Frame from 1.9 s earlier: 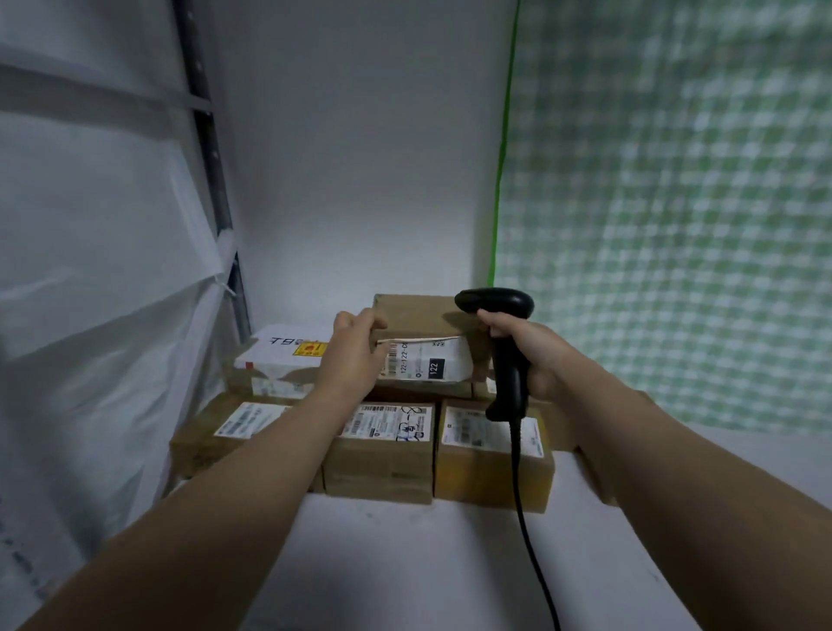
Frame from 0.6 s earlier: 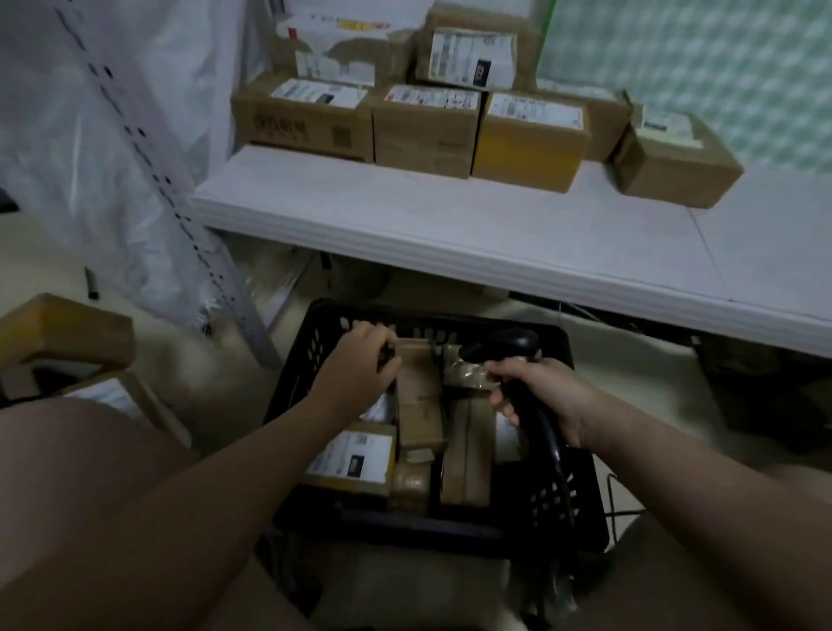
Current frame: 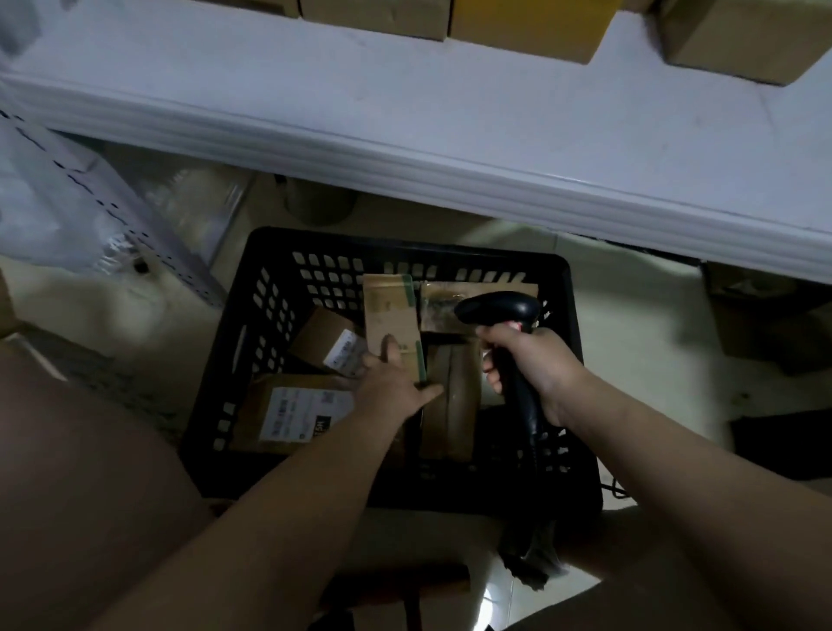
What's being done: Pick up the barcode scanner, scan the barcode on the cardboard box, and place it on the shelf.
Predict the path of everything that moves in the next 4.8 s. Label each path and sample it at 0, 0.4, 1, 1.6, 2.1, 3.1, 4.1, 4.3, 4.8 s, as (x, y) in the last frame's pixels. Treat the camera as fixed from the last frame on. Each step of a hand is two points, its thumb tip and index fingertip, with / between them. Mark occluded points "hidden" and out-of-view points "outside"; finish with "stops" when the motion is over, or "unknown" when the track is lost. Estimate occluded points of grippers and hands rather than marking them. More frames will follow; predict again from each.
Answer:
black barcode scanner: (510, 338) (494, 332) (534, 254) (727, 105) (666, 53) outside (786, 30) (805, 82) outside
long green-striped box labelled 060: (393, 332) (389, 346) (366, 385) (463, 80) (463, 74) outside outside outside outside
left hand: (440, 385)/(385, 332) (417, 364)/(360, 326) (354, 390)/(325, 274) (397, 261)/(467, 159) (375, 124)/outside (404, 36)/outside (524, 165)/outside (520, 168)/outside (524, 163)/outside
right hand: (478, 333)/(482, 352) (458, 330)/(463, 348) (468, 253)/(470, 268) (653, 98)/(654, 73) (613, 30)/(616, 18) outside outside/(673, 87) (750, 32)/(713, 122) (790, 73)/(753, 157)

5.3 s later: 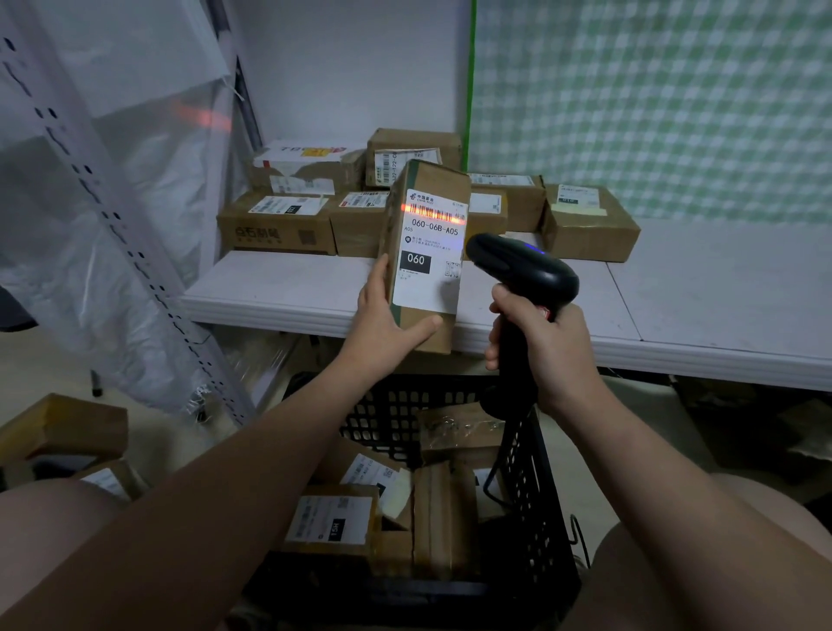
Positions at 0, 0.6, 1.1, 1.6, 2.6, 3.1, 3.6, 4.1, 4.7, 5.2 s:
black barcode scanner: (521, 294) (485, 307) (479, 324) (487, 258) (341, 148) (350, 114) (364, 127) (384, 170) (465, 417) (519, 431)
long green-striped box labelled 060: (425, 255) (401, 263) (393, 280) (386, 261) (271, 159) (293, 131) (305, 130) stops
left hand: (440, 317)/(385, 252) (421, 293)/(371, 264) (424, 326)/(364, 290) (293, 217)/(287, 236) (207, 137)/(199, 144) (261, 143)/(232, 130) (319, 133)/(310, 98) (338, 164)/(328, 117) (371, 433)/(367, 402) (436, 460)/(432, 406)
right hand: (494, 291)/(493, 316) (453, 285)/(457, 285) (463, 285)/(437, 307) (449, 262)/(451, 260) (313, 135)/(318, 144) (318, 94)/(331, 116) (337, 112)/(345, 129) (349, 160)/(357, 185) (439, 418)/(449, 429) (502, 437)/(516, 443)

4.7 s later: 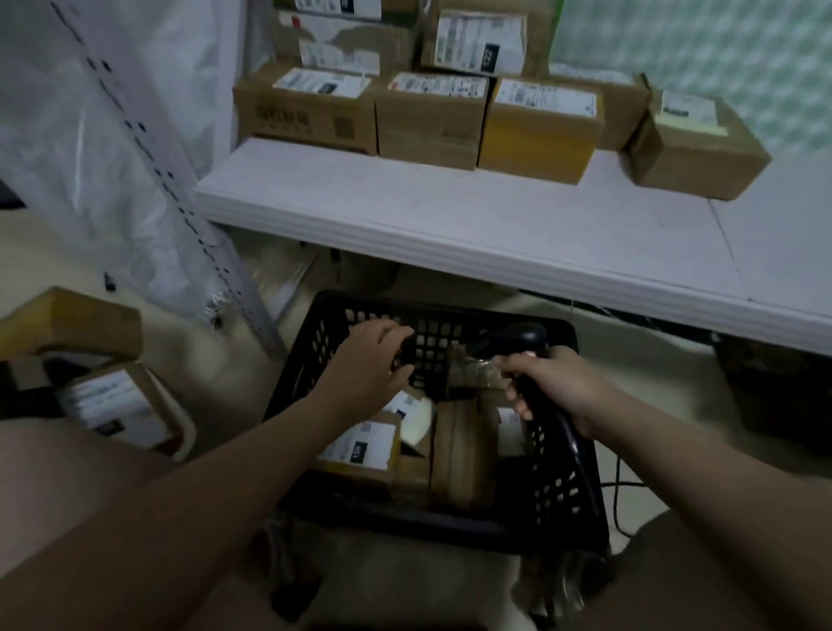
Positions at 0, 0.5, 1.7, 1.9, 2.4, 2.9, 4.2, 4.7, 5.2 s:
black barcode scanner: (523, 364) (571, 383) (600, 167) (611, 149) (566, 185) (524, 187) (554, 180) outside (755, 7)
wide clear-taped box labelled 010: (478, 371) (499, 370) (446, 221) (440, 117) (448, 182) (408, 136) (423, 132) (652, 26) (626, 42)
left hand: (408, 367)/(404, 332) (466, 397)/(466, 341) (404, 198)/(372, 139) (405, 191)/(355, 71) (380, 168)/(348, 138) (356, 131)/(312, 115) (361, 147)/(340, 135) outside (588, 7)/outside
right hand: (492, 363)/(501, 374) (549, 386)/(565, 395) (554, 168)/(558, 159) (569, 142)/(579, 118) (535, 169)/(540, 160) (490, 200)/(493, 200) (510, 184)/(525, 163) outside outside/(722, 10)

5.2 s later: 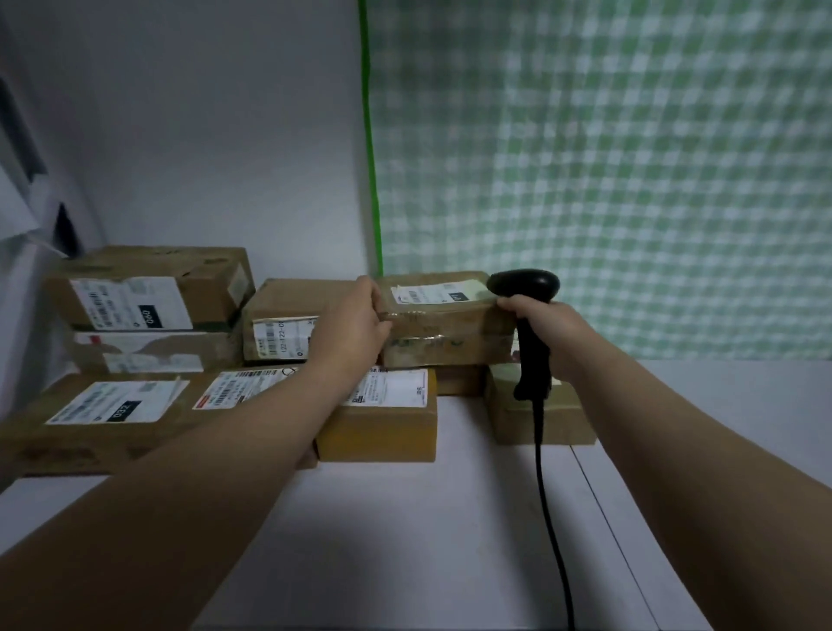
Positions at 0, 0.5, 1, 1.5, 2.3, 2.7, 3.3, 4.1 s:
black barcode scanner: (529, 310) (524, 323) outside outside outside outside (434, 596) outside
yellow-taped box labelled 15H: outside outside outside outside outside outside outside (228, 577)
left hand: (388, 317)/(383, 302) (369, 355)/(357, 333) outside outside outside outside outside outside/(156, 543)
right hand: (497, 300)/(504, 311) (485, 316)/(494, 328) outside outside outside outside outside/(400, 569) outside

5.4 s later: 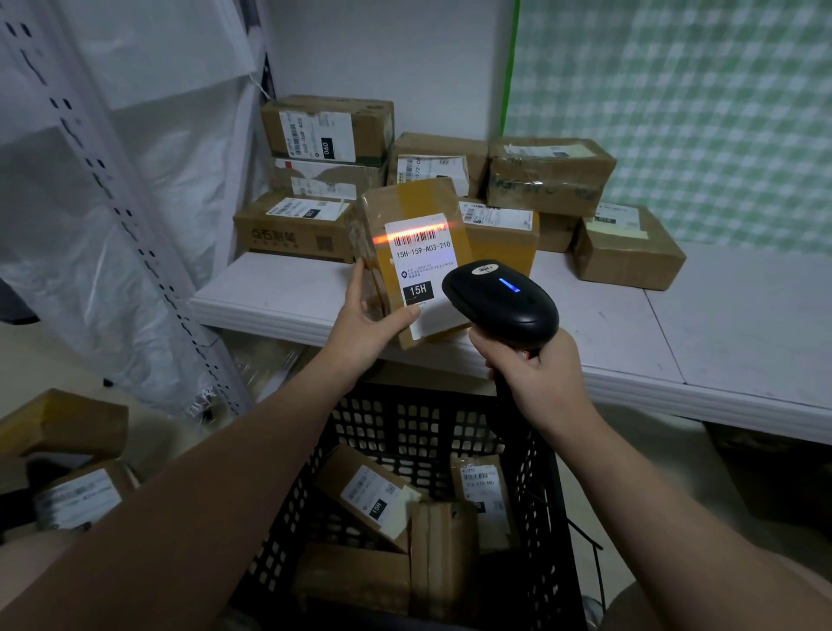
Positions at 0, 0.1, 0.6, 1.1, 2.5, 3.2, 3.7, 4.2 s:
black barcode scanner: (504, 312) (500, 312) (451, 279) (387, 184) (460, 440) (535, 458) (501, 433) (516, 306)
yellow-taped box labelled 15H: (413, 263) (415, 262) (361, 245) (280, 171) (290, 187) stops
narrow cardboard box labelled 010: (443, 559) (443, 559) (443, 559) (443, 559) (443, 559) (448, 554) (436, 503) (410, 328)
left hand: (416, 305)/(367, 249) (418, 306)/(367, 249) (381, 280)/(319, 253) (289, 155)/(256, 203) (376, 463)/(365, 439) (479, 518)/(446, 498) (446, 477)/(425, 440) (425, 377)/(403, 289)
right hand: (467, 335)/(477, 322) (464, 337)/(473, 327) (421, 294)/(440, 262) (358, 189)/(368, 193) (435, 449)/(453, 467) (511, 462)/(532, 480) (473, 443)/(492, 458) (484, 304)/(482, 316)

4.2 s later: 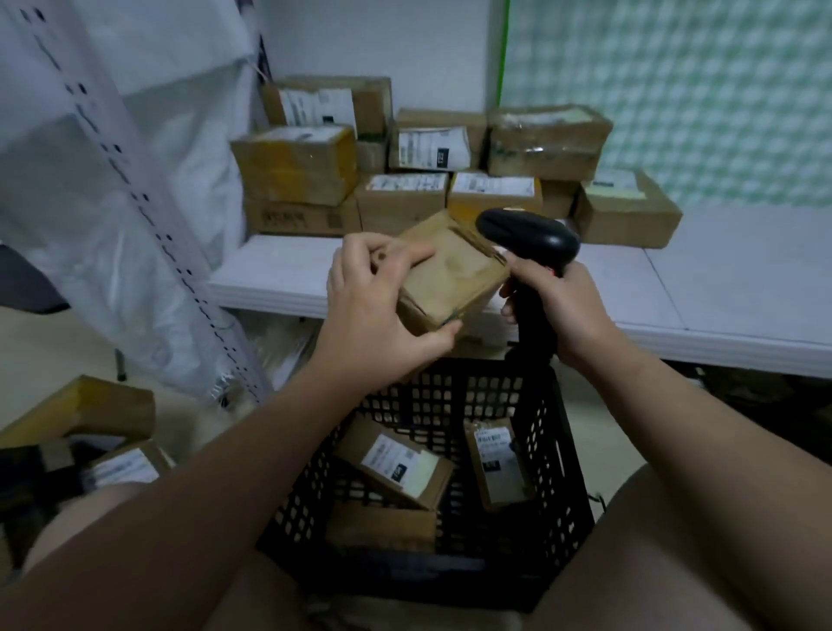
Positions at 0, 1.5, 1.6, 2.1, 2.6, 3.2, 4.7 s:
black barcode scanner: (530, 260) (538, 252) (543, 255) (529, 270) (532, 259) (533, 266) (659, 239)
narrow cardboard box labelled 010: (445, 273) (471, 238) (478, 234) (468, 230) (461, 230) (460, 228) (620, 189)
left hand: (455, 324)/(428, 247) (457, 231)/(429, 160) (458, 219)/(416, 171) (471, 246)/(437, 227) (453, 268)/(425, 240) (453, 262)/(423, 238) (593, 210)/(564, 208)
right hand: (501, 260)/(499, 272) (506, 257)/(512, 246) (512, 255)/(516, 245) (499, 261)/(494, 267) (505, 271)/(523, 293) (505, 280)/(510, 286) (632, 228)/(631, 236)

